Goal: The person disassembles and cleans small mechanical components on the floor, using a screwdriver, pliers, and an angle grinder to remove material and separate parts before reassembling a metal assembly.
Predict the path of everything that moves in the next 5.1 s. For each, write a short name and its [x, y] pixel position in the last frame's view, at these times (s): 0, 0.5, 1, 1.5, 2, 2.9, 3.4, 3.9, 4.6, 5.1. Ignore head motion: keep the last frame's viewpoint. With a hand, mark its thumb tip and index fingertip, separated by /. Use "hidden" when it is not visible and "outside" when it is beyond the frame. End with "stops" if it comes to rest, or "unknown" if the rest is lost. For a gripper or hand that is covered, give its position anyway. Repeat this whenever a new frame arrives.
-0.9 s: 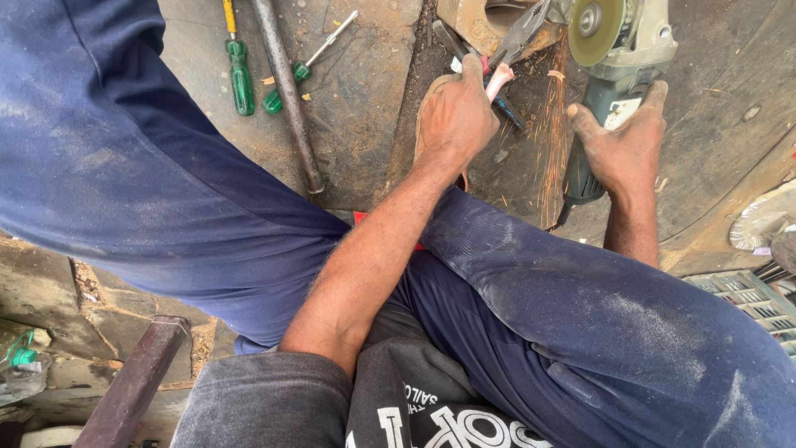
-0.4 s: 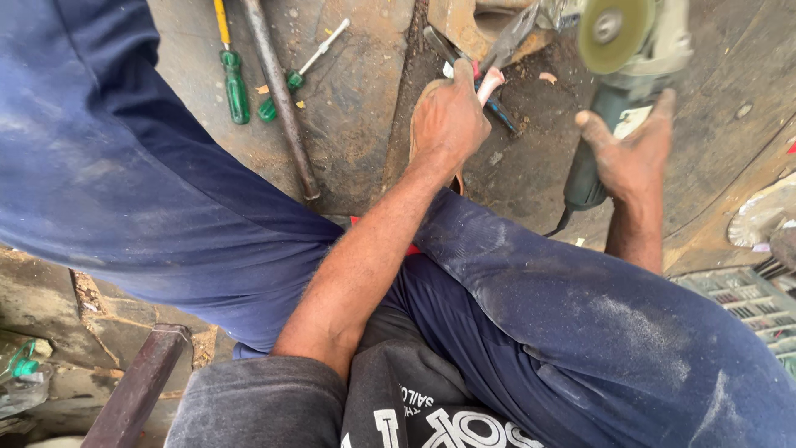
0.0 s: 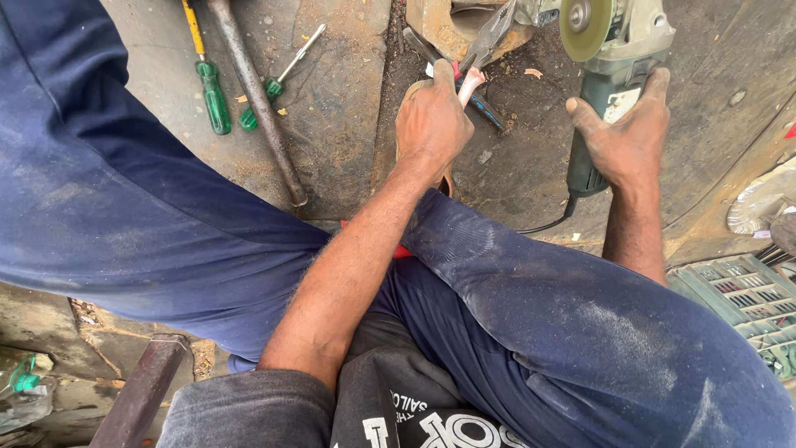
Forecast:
angle grinder: [612, 75] [615, 71] [627, 64] [628, 59] [626, 58] [621, 57] [619, 54] stops
left hand: [462, 97]/[446, 78] [457, 106]/[446, 78] [460, 102]/[445, 81] [459, 103]/[445, 80] [457, 105]/[444, 78] [458, 100]/[445, 75] [460, 98]/[446, 75] [463, 96]/[445, 74] [469, 83]/[445, 69] [464, 90]/[443, 70]
right hand: [576, 109]/[629, 82] [576, 104]/[633, 72] [589, 97]/[649, 52] [591, 98]/[650, 52] [582, 94]/[648, 45] [587, 90]/[647, 45] [588, 91]/[645, 50] [590, 91]/[645, 47] [592, 91]/[645, 45] [590, 88]/[646, 40]

